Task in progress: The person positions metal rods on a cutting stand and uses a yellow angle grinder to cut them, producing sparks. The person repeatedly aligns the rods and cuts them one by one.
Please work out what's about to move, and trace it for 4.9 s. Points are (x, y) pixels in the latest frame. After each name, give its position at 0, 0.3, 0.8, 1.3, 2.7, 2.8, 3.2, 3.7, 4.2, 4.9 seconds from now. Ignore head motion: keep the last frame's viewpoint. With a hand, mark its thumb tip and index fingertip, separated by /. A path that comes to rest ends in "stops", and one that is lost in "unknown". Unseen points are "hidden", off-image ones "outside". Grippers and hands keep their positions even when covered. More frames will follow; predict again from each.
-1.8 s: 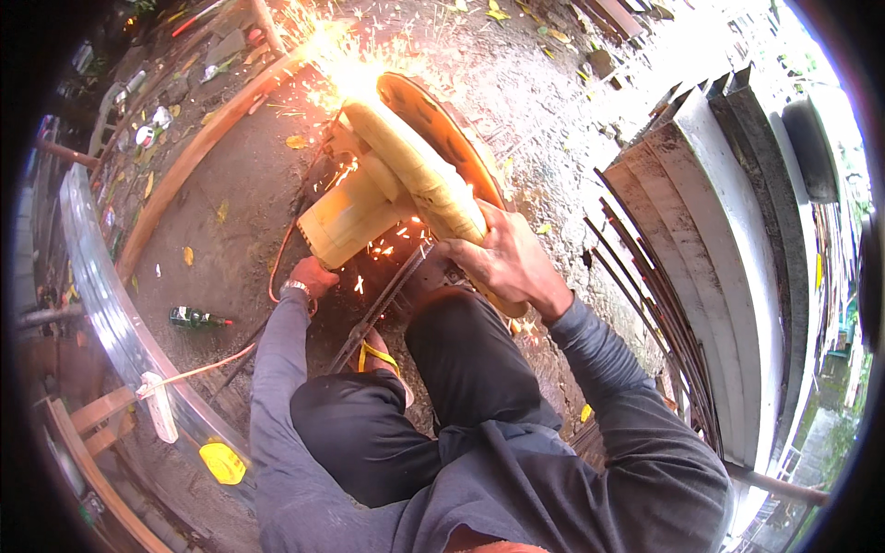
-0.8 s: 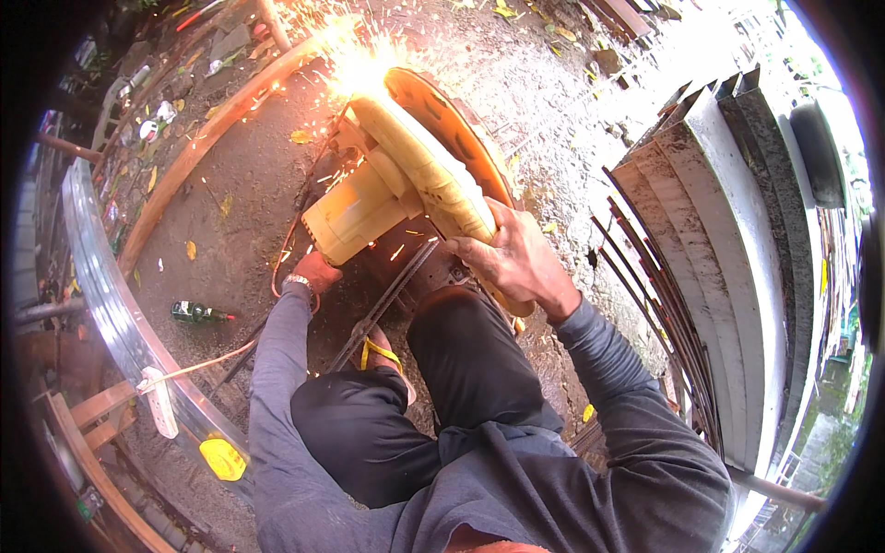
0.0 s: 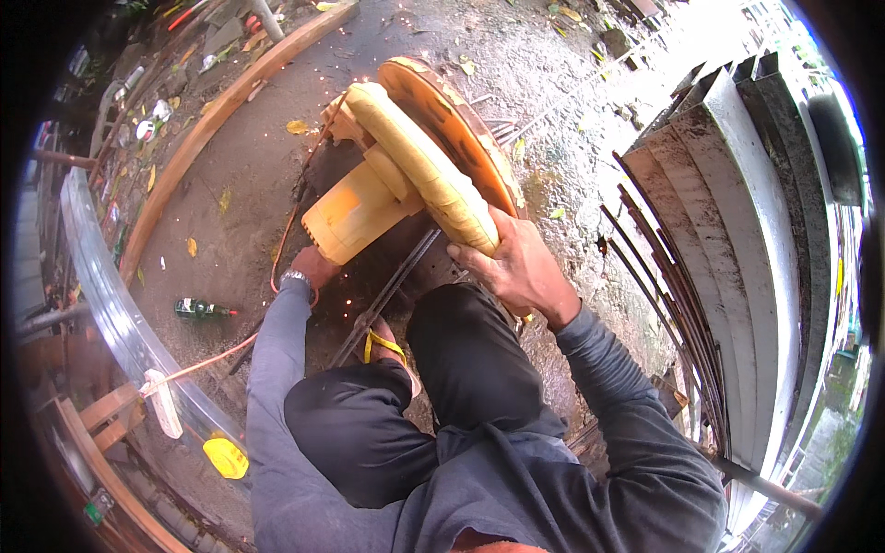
yellow chop saw: (412, 166) (395, 134) (377, 84) (378, 96) stops
bunch of short rebar pieces: (495, 127) (495, 127) (495, 127) (495, 127) (491, 60) (490, 56) (566, 214) (570, 193) (598, 395) (603, 425)
bundle of long rebar rods: hidden (364, 224) (371, 218) (382, 223) (376, 233) stops
left hand: (341, 264)/(338, 249) (337, 265)/(329, 249) (335, 266)/(323, 241) (333, 280)/(320, 241) (303, 308)/(282, 272) (304, 306)/(283, 271) (304, 291)/(280, 258) (300, 269)/(284, 232) (270, 262)/(260, 223) (235, 258)/(231, 217)
right hand: (455, 254)/(464, 218) (409, 174)/(438, 171) outside (502, 158)/(506, 149) (481, 91)/(483, 88) (491, 79)/(499, 77) (537, 206)/(544, 204) (535, 208)/(539, 205) (570, 403)/(574, 411) (585, 436)/(595, 440)

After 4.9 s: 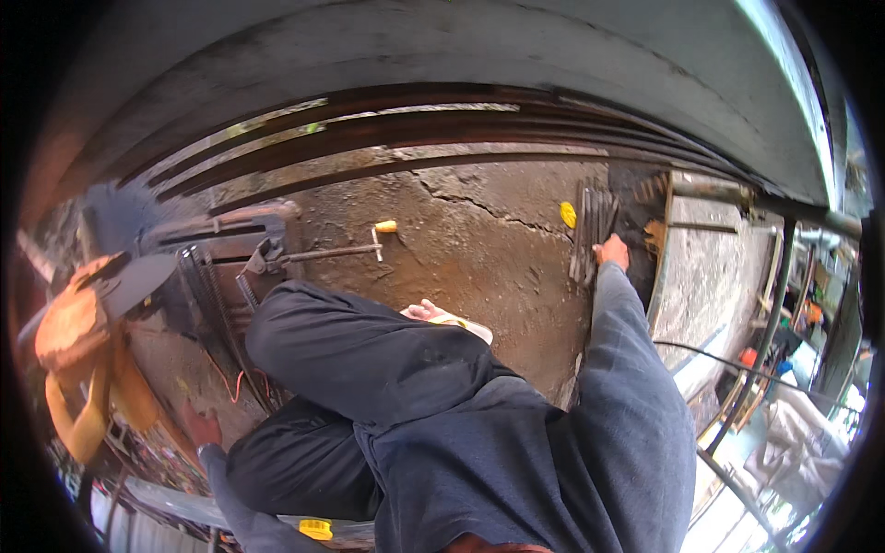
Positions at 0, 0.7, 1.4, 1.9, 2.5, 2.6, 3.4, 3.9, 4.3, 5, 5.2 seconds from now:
bundle of long rebar rods: (214, 332) (226, 354) (236, 366) (236, 366) (236, 366) (236, 366) (254, 343) (254, 319) (258, 317) (262, 306) (262, 306)
thin light-gray metal rod: (206, 229) (206, 229) (206, 229) (206, 229) (206, 229) (206, 229) (206, 229) (206, 229) (251, 94) (245, 194) (241, 251)
orange power cord: (238, 387) (238, 387) (238, 387) (247, 425) (225, 417) stops
left hand: (210, 408)/(185, 393) (265, 408)/(257, 403) (273, 413)/(266, 408) (253, 448)/(254, 447) (266, 405)/(245, 403) (274, 392)/(246, 393) (281, 396)/(273, 395) (283, 404)/(279, 403) (285, 404)/(277, 403) (225, 407)/(217, 403) (217, 400)/(213, 393)
right hand: (597, 246)/(612, 241) (587, 250)/(597, 256) (243, 291)/(256, 277) (245, 374)/(241, 361) (249, 387)/(244, 372) (272, 396)/(264, 383) (286, 415)/(272, 406) (236, 314)/(246, 313) (247, 116)/(248, 108) (243, 183)/(253, 188) (243, 243)/(251, 246)

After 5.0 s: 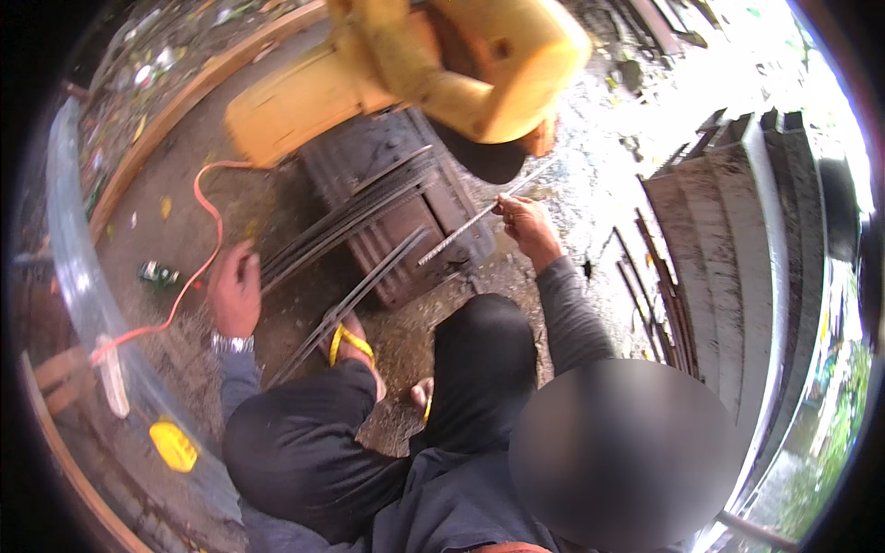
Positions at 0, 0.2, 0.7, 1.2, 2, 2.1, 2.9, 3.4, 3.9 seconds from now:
thin light-gray metal rod: (498, 203) (461, 224) (374, 247) (329, 284) (313, 300) (309, 304) (309, 304) (326, 286) (303, 304)
single ribbed rebar rod: hidden hidden hidden hidden (305, 254) (301, 257) (315, 266) (332, 277) (321, 291)
left hand: (251, 259)/(247, 243) (292, 260)/(291, 247) (358, 259)/(350, 241) (347, 280)/(340, 280) (304, 305)/(295, 300) (283, 296)/(271, 288) (289, 295)/(283, 296) (294, 319)/(291, 316) (313, 301)/(306, 302)
right hand: (501, 196)/(497, 206) (461, 221)/(459, 230) (362, 289)/(359, 275) (344, 375)/(334, 367) (301, 263)/(297, 262) (297, 265)/(293, 263) (324, 264)/(318, 256) (340, 282)/(331, 272) (356, 263)/(351, 259)

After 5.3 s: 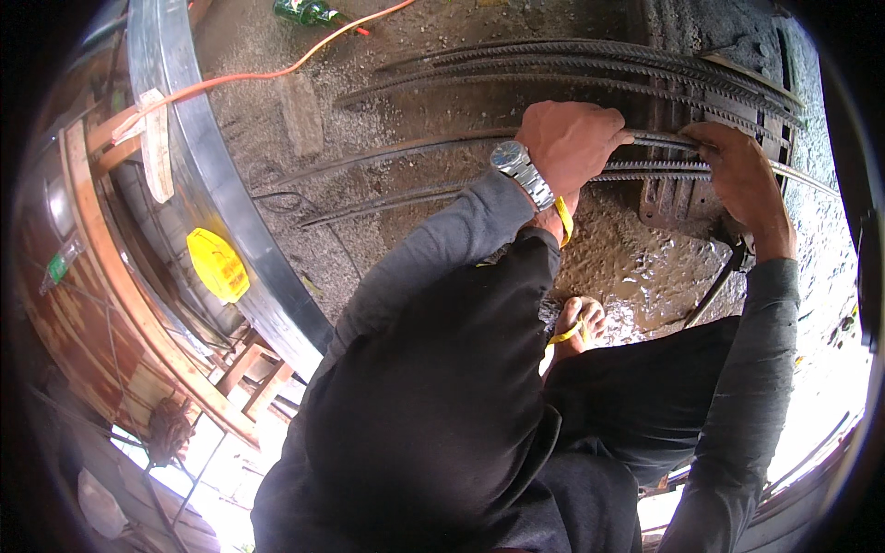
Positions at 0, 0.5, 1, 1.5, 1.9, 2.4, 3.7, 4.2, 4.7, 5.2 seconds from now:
thin light-gray metal rod: (574, 135) (597, 137) (611, 126) (590, 113) (580, 113) (565, 109) (593, 102) (583, 100) stops
single ribbed rebar rod: (581, 133) (608, 135) (654, 127) (638, 115) (621, 113) (612, 112) (618, 119) (533, 185) (579, 175) (513, 187)
left hand: (625, 141)/(607, 132) (624, 146)/(624, 138) (586, 122)/(576, 109) (489, 128)/(467, 110) (453, 132)/(436, 113) (449, 125)/(428, 117) (462, 112)/(444, 99) (500, 167)/(480, 163) (587, 176)/(574, 163) (476, 194)/(463, 184)
right hand: (707, 145)/(691, 130) (715, 158)/(699, 132) (655, 138)/(648, 128) (544, 127)/(544, 117) (533, 130)/(525, 112) (528, 129)/(513, 104) (568, 108)/(556, 92) (586, 150)/(585, 138) (677, 170)/(680, 181) (557, 180)/(547, 167)

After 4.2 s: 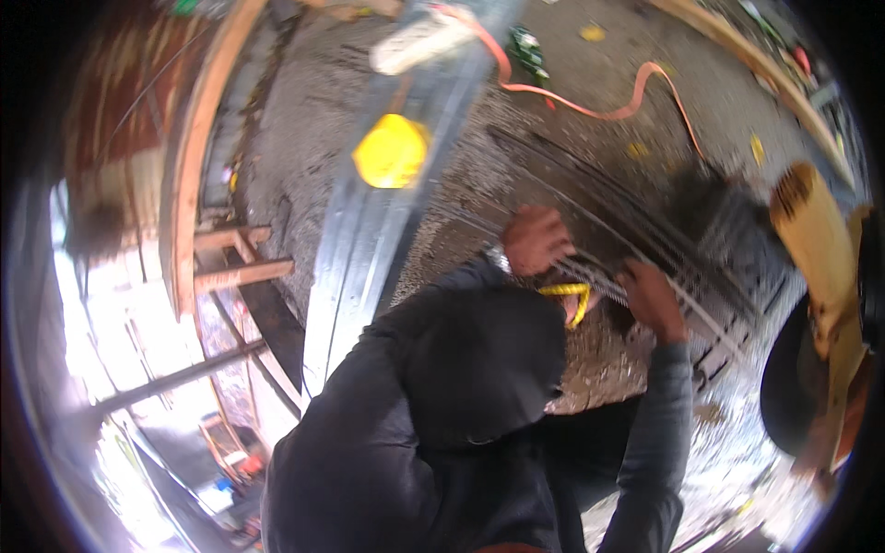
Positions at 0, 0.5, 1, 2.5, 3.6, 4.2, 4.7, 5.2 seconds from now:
bundle of long rebar rods: (629, 214) (629, 214) (629, 214) (636, 226) (666, 243) (686, 265) (691, 269) (684, 272)
single ribbed rebar rod: (595, 274) (616, 287) (572, 269) (688, 331) stops
left hand: (570, 253)/(560, 242) (609, 294)/(606, 282) (534, 258)/(531, 246) (589, 196)/(606, 179) (657, 248)/(665, 222) (694, 297)/(696, 261) (699, 297)/(698, 265) (701, 302)/(706, 272)
right hand: (625, 277)/(626, 271) (666, 321)/(663, 329) (589, 285)/(588, 274) (604, 319)/(618, 308) (612, 331)/(627, 320) (623, 334)/(640, 321) (626, 314)/(634, 299) (634, 338)/(650, 313)

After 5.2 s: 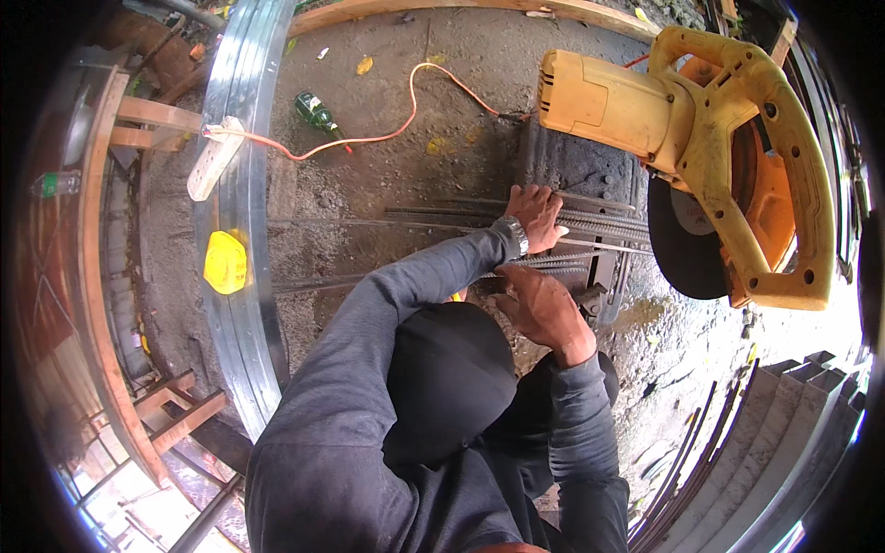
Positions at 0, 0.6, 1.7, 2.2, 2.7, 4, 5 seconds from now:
thin light-gray metal rod: (519, 232) (519, 232) (519, 232) (538, 228) (551, 223) (654, 260) (553, 231)
left hand: (562, 232)/(551, 205) (539, 234)/(547, 197) (479, 237)/(494, 195) (487, 224)/(491, 201) (489, 218)/(495, 195) (489, 199)/(492, 189) (489, 222)/(493, 199)
right hand: (499, 300)/(501, 271) (472, 291)/(479, 266) (654, 265)/(658, 252) (660, 263)/(667, 253) (668, 261)/(671, 256) (822, 153)/(809, 126) (670, 248)/(670, 245)

